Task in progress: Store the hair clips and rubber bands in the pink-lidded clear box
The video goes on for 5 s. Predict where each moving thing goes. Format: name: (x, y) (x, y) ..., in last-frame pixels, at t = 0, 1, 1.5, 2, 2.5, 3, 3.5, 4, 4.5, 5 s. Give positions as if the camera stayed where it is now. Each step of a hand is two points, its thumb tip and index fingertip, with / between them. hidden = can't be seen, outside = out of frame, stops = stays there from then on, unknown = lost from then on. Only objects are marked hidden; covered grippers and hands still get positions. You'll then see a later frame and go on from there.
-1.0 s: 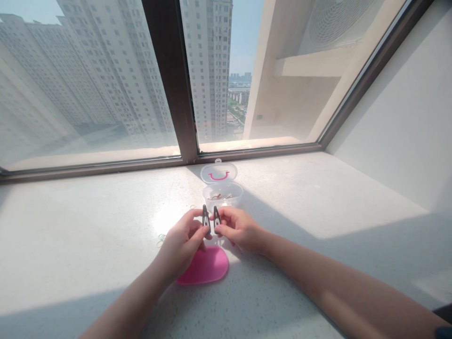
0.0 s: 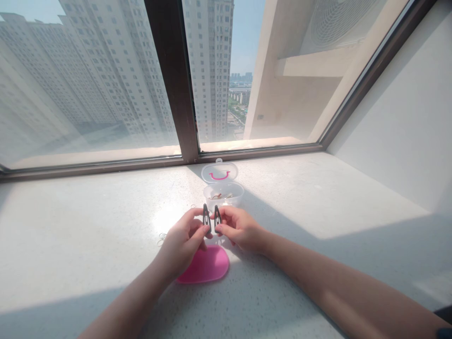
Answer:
right hand: (216, 229)/(212, 221) (216, 229)/(212, 221) (216, 229)/(212, 221) (216, 228)/(211, 220) (216, 229)/(212, 221) (216, 229)/(211, 222) (215, 230)/(211, 222) (214, 229)/(210, 220) (214, 233)/(210, 216) (214, 234)/(216, 235)

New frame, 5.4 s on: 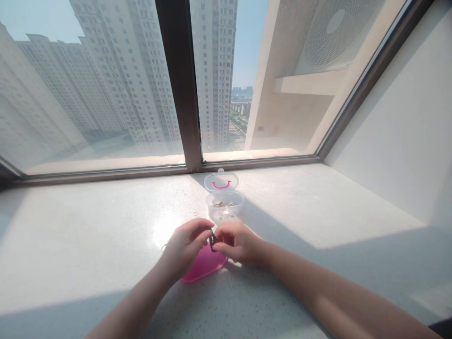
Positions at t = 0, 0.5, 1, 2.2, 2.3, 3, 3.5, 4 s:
black snap hair clip: (212, 238) (212, 226) (232, 197) hidden hidden hidden hidden hidden
black snap hair clip: (213, 239) (212, 226) (233, 197) hidden hidden hidden hidden hidden
pink oval tray lid: (206, 262) (206, 262) (206, 262) (204, 265) (203, 265) (204, 229) (211, 234) (223, 214)
clear plastic box with pink handle: (225, 204) (225, 204) (225, 204) (223, 210) (219, 213) (220, 227) (221, 238) (222, 225)
left hand: (210, 231)/(214, 229) (207, 225)/(204, 228) (189, 217)/(189, 217) (196, 248)/(191, 254) (195, 247)/(191, 255) (193, 217)/(194, 220) (201, 220)/(202, 224) (207, 225)/(205, 208)
right hand: (216, 248)/(220, 249) (219, 227)/(213, 225) (240, 199)/(237, 200) (234, 214)/(228, 213) (233, 216)/(227, 216) (230, 226)/(228, 221) (226, 254)/(221, 210) (230, 221)/(227, 205)

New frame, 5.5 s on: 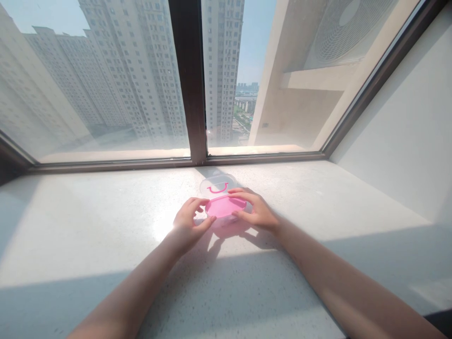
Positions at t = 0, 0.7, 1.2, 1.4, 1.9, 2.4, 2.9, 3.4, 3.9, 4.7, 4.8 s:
clear plastic box with pink handle: (225, 218) (225, 218) (227, 212) (227, 212) (227, 208) stops
small thin rubber band: hidden hidden hidden hidden (176, 229) (174, 228) (181, 224) (204, 228) (210, 228) (214, 224) (215, 224)
small dark rubber band: (205, 222) (205, 222) (205, 222) (205, 222) (205, 222) (205, 222) (205, 224) (207, 228) (212, 230) (216, 228) (216, 229)
left hand: (213, 216)/(212, 205) (210, 214)/(210, 201) (212, 212)/(212, 206) (210, 211)/(211, 204) (183, 208)/(184, 208) (171, 229)/(169, 230) (181, 222)/(177, 226) (199, 227)/(206, 233) (206, 228)/(207, 237) (210, 223)/(217, 220) (211, 223)/(217, 221)
right hand: (232, 214)/(227, 197) (239, 200)/(234, 193) (242, 196)/(240, 190) (241, 197)/(238, 190) (226, 234)/(216, 224) (212, 261)/(206, 236) (212, 255)/(204, 230) (216, 254)/(212, 244) (216, 242)/(216, 240) (222, 230)/(220, 239) (222, 230)/(220, 239)

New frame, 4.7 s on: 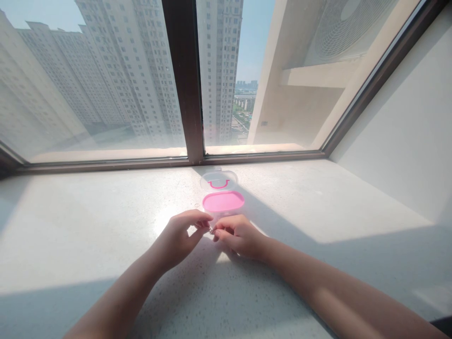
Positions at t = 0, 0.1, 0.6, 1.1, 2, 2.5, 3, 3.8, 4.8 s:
small thin rubber band: (210, 227) (210, 227) (211, 229) (212, 233) (212, 236) (212, 225) (214, 226) stops
small dark rubber band: (212, 232) (212, 232) (212, 240) (214, 235) (215, 238) (215, 228) (216, 227) (216, 227) (219, 224)
left hand: (206, 226)/(213, 223) (206, 226)/(213, 224) (209, 228)/(213, 234) (212, 231)/(216, 235) (212, 234)/(211, 241) (210, 225)/(209, 231) (214, 226)/(212, 233) (213, 227)/(211, 235) (219, 222)/(215, 231)
right hand: (218, 233)/(216, 243) (218, 233)/(216, 243) (217, 245)/(214, 249) (217, 240)/(216, 246) (217, 241)/(214, 246) (217, 232)/(216, 238) (218, 230)/(217, 236) (217, 231)/(217, 240) (220, 227)/(222, 233)

